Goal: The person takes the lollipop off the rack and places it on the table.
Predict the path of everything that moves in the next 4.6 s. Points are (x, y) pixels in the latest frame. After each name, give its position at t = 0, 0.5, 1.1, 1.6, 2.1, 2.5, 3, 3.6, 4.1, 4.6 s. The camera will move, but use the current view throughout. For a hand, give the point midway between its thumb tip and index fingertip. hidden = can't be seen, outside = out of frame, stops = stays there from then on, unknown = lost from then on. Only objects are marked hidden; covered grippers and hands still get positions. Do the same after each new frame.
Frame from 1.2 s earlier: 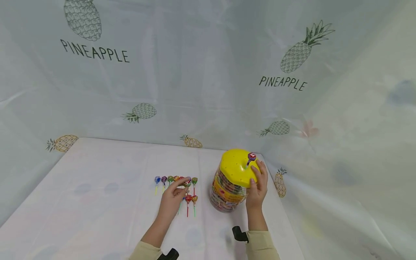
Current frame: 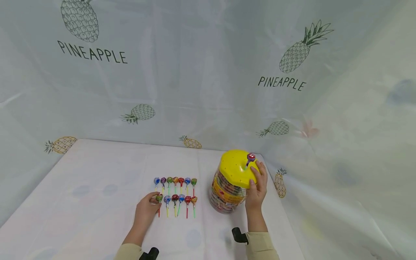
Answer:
left hand: (158, 202) (159, 202) (161, 202) (161, 199) (179, 197) (182, 198) (183, 199) (183, 200) (179, 194) (202, 177)

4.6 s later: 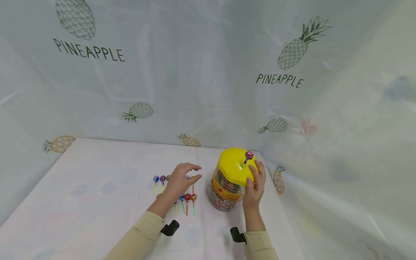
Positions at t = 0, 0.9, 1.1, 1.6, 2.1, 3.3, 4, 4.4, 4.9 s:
purple lollipop with green stick: (249, 156) (249, 156) (249, 156) (245, 152) (213, 162) (156, 197) (150, 199) (151, 198) (153, 198)
left hand: (201, 174) (250, 157) (253, 157) (250, 154) (217, 165) (158, 199) (150, 201) stops

